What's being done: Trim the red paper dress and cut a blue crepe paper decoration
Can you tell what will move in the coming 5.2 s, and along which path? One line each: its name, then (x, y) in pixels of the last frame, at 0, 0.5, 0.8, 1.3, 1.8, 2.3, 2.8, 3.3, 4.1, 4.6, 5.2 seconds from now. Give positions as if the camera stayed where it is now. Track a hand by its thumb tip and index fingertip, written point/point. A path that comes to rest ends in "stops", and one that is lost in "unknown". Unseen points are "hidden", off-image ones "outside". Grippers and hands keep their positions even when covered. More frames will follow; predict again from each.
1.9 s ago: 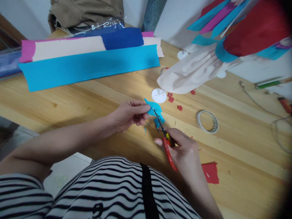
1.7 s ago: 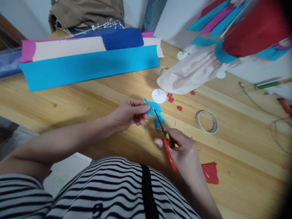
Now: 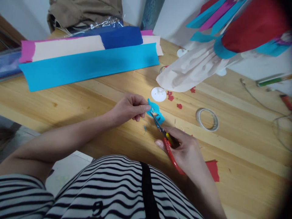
scissors with red and yellow handles: (166, 137) (166, 138) (175, 134) (179, 133) (179, 132) (178, 131) (177, 132) (177, 133) (169, 141) (165, 138) (164, 137)
small blue crepe paper cutout: (153, 108) (152, 109) (152, 107) (158, 132) (160, 133) (160, 132) (159, 132) (159, 133) (156, 106) (156, 107) (155, 111)
left hand: (152, 109)/(145, 114) (150, 109)/(145, 114) (149, 106)/(142, 114) (158, 132)/(148, 136) (162, 131)/(147, 137) (153, 131)/(149, 138) (152, 132)/(149, 139) (155, 132)/(150, 137) (151, 107)/(145, 117) (151, 111)/(144, 119) (149, 112)/(143, 121)
right hand: (153, 137)/(157, 132) (153, 136)/(156, 132) (159, 134)/(162, 132) (158, 135)/(165, 122) (159, 133)/(166, 121) (158, 133)/(166, 121) (158, 134)/(164, 122) (156, 137)/(166, 123) (155, 145)/(154, 135) (151, 142)/(151, 133) (151, 140)/(149, 130)

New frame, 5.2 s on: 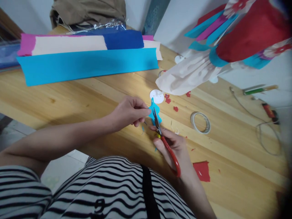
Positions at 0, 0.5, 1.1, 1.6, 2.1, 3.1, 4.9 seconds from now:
left hand: (148, 113)/(143, 120) (148, 114)/(144, 122) (149, 114)/(144, 122) (150, 116)/(145, 123) (150, 116)/(145, 123) (150, 113)/(145, 119) (146, 118)/(145, 120)
right hand: (149, 140)/(147, 130) (152, 138)/(146, 136) (155, 140)/(145, 133) (152, 139)/(145, 134) stops

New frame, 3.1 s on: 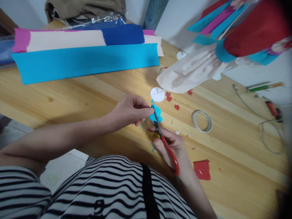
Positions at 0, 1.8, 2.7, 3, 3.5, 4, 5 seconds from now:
left hand: (150, 112)/(146, 118) (146, 117)/(145, 120) (146, 115)/(143, 120) (146, 115)/(143, 119) (147, 116)/(144, 120) stops
right hand: (148, 138)/(145, 134) (153, 139)/(146, 135) (154, 143)/(144, 133) (149, 140)/(144, 132) (150, 142)/(145, 133) (153, 140)/(146, 133) (150, 142)/(146, 135)

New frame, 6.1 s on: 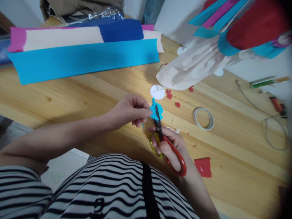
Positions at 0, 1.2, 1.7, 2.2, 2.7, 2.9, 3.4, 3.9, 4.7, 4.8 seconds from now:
scissors with red and yellow handles: (162, 137) (162, 137) (162, 137) (170, 136) (146, 140) (147, 137) (151, 140) (152, 149) stops
small blue crepe paper cutout: (156, 111) (157, 113) (156, 111) (153, 99) (150, 95) (153, 100) (160, 124) (162, 130) (161, 136) (161, 136)
left hand: (150, 115)/(145, 119) (152, 118)/(147, 121) (150, 115)/(145, 119) (155, 107)/(143, 110) (150, 102)/(140, 106) (153, 107)/(142, 110) (160, 130)/(150, 129) (157, 132)/(150, 137) (157, 139)/(150, 142) (157, 139)/(148, 142)
right hand: (157, 142)/(146, 134) (154, 139)/(147, 134) (154, 141)/(145, 133) (158, 135)/(154, 127) (146, 140)/(141, 123) (149, 141)/(141, 125) (152, 133)/(147, 122) (160, 134)/(157, 139) (159, 141)/(165, 139) (159, 141)/(166, 139)

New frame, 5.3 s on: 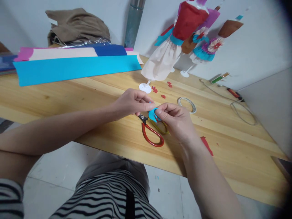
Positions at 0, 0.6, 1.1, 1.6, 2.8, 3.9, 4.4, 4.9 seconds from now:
scissors with red and yellow handles: (150, 126) (150, 126) (150, 126) (150, 126) (150, 126) (147, 124) (162, 110) (162, 102)
small blue crepe paper cutout: (153, 114) (151, 111) (152, 111) (152, 110) (152, 111) (141, 84) (132, 77) (136, 79)
left hand: (152, 107)/(151, 109) (149, 112)/(144, 116) (147, 112)/(143, 114) (149, 106)/(142, 114) (148, 111)/(144, 116) (137, 85)/(134, 92) (129, 80)/(127, 85) (135, 81)/(134, 86)
right hand: (150, 110)/(155, 114) (149, 108)/(155, 114) (156, 105)/(158, 116) (154, 104)/(156, 115) (154, 107)/(151, 105) (151, 130)/(147, 120) (161, 118)/(162, 113) (162, 105)/(148, 109)

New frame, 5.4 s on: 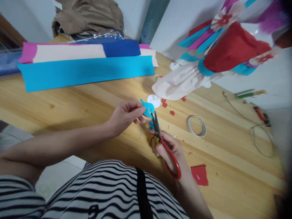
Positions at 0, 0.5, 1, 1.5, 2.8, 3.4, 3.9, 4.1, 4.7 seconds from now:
scissors with red and yellow handles: (160, 140) (158, 140) (158, 140) (158, 140) (177, 136) (175, 136) (176, 136) (176, 136) (173, 136)
small blue crepe paper cutout: (148, 109) (149, 111) (149, 111) (148, 111) (154, 121) (157, 135) (158, 133) (157, 133) (154, 135)
left hand: (148, 110)/(144, 116) (146, 111)/(143, 118) (147, 112)/(143, 118) (146, 111)/(143, 118) (155, 125)/(148, 128) (156, 137)/(152, 140) (161, 126)/(152, 135) (158, 121)/(150, 131) (158, 133)/(148, 135)
right hand: (154, 145)/(149, 137) (154, 144)/(146, 138) (154, 145)/(146, 137) (153, 144)/(146, 138) (161, 134)/(168, 127) (158, 135)/(163, 127) (159, 134)/(165, 126) (159, 133)/(164, 126) (158, 134)/(162, 127)

